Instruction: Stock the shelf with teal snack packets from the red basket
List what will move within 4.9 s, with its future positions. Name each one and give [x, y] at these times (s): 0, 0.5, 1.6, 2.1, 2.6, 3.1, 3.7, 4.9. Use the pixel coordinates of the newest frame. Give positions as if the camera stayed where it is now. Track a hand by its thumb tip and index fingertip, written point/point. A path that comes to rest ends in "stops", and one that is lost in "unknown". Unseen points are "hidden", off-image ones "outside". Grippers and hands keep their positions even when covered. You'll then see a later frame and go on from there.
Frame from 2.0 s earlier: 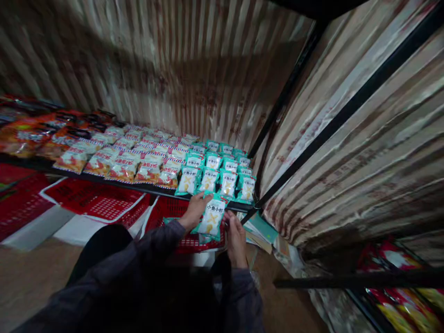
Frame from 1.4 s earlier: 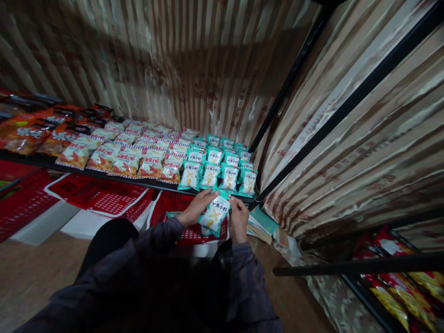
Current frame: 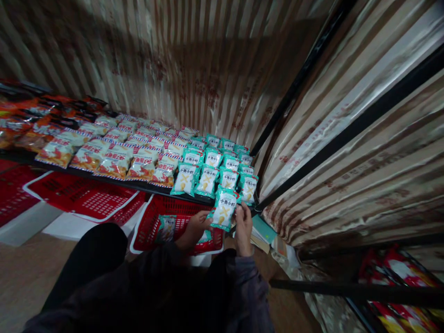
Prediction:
teal snack packet: [224, 210] [231, 192] [231, 192] [232, 188] [230, 187] [229, 184] [231, 184] [233, 185]
left hand: [215, 219]/[214, 215] [225, 201]/[220, 197] [224, 202]/[219, 194] unknown
right hand: [239, 208]/[241, 202] [231, 201]/[241, 193] [234, 201]/[238, 190] [233, 197]/[239, 187] [228, 196]/[237, 187] [227, 193]/[236, 183] [230, 196]/[239, 185] [245, 186]/[254, 179]

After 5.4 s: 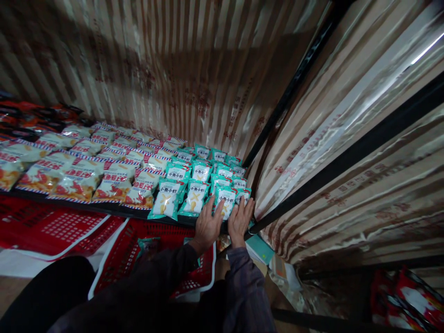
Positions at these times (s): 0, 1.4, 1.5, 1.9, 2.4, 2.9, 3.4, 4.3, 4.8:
teal snack packet: [225, 203] [223, 202] [224, 203] [224, 202] [225, 202] [229, 206] [240, 201] [240, 204] [245, 198]
left hand: [220, 215]/[223, 201] [220, 215]/[222, 201] [219, 215]/[223, 202] [220, 217]/[223, 203] [219, 216]/[225, 204] [223, 220]/[228, 208] [228, 220]/[240, 208] [225, 213]/[232, 202] [227, 212]/[238, 202]
right hand: [237, 206]/[243, 196] [240, 197]/[245, 189] [240, 199]/[246, 191] [236, 203]/[242, 194] [237, 199]/[240, 195] [243, 200]/[239, 201] [245, 196]/[242, 195] [251, 198]/[254, 194] unknown

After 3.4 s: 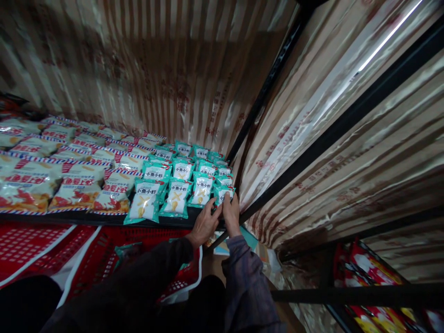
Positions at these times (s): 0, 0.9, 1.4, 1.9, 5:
left hand: [213, 217]/[223, 204] [209, 211]/[216, 199] [211, 209]/[221, 199] [222, 193]/[221, 190] [219, 193]/[214, 180]
right hand: [228, 192]/[226, 191] [234, 193]/[237, 190] unknown

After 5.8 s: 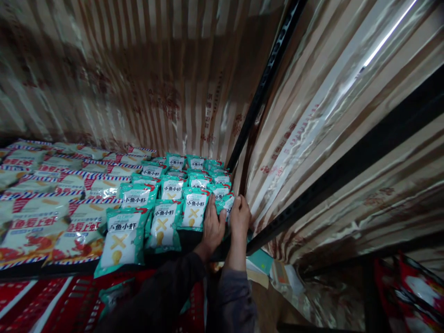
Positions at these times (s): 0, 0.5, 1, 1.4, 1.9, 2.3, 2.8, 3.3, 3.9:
left hand: [223, 212]/[214, 196] [221, 210]/[214, 194] [223, 217]/[218, 198] [225, 219]/[221, 199] [223, 216]/[215, 198] [223, 209]/[215, 194] [225, 216]/[217, 198] [225, 220]/[218, 202] [222, 236]/[219, 216]
right hand: [238, 198]/[235, 194] [231, 215]/[238, 205] [236, 213]/[238, 212] [235, 219]/[236, 209] [230, 222]/[236, 211] [220, 223]/[230, 209] [221, 224]/[224, 210] [221, 228]/[230, 213] [224, 232]/[230, 214]

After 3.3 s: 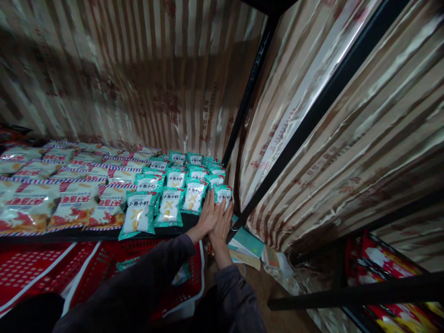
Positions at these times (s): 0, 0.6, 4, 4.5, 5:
teal snack packet: [181, 275] [181, 275] [171, 269] [158, 269] [143, 278]
left hand: [218, 204]/[214, 190] [216, 215]/[214, 201] unknown
right hand: [216, 212]/[223, 200] [218, 214]/[224, 200] [179, 263]/[184, 254] [169, 262]/[172, 253] [156, 275]/[165, 257]

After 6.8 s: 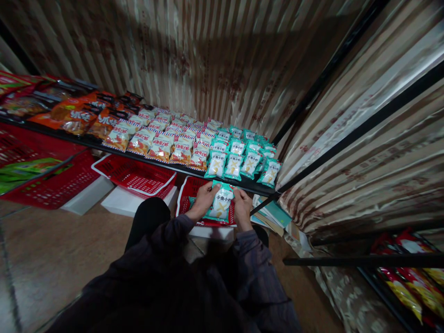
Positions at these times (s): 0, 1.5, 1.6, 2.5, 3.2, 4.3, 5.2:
teal snack packet: [221, 202] [217, 191] [214, 187] [212, 194] [212, 195] [224, 190] [223, 188]
left hand: [223, 185]/[220, 189] [217, 191]/[214, 192] [215, 188]/[212, 189] [216, 176]/[217, 174] [218, 173]/[213, 176] [215, 200]/[221, 194] [218, 198]/[220, 189]

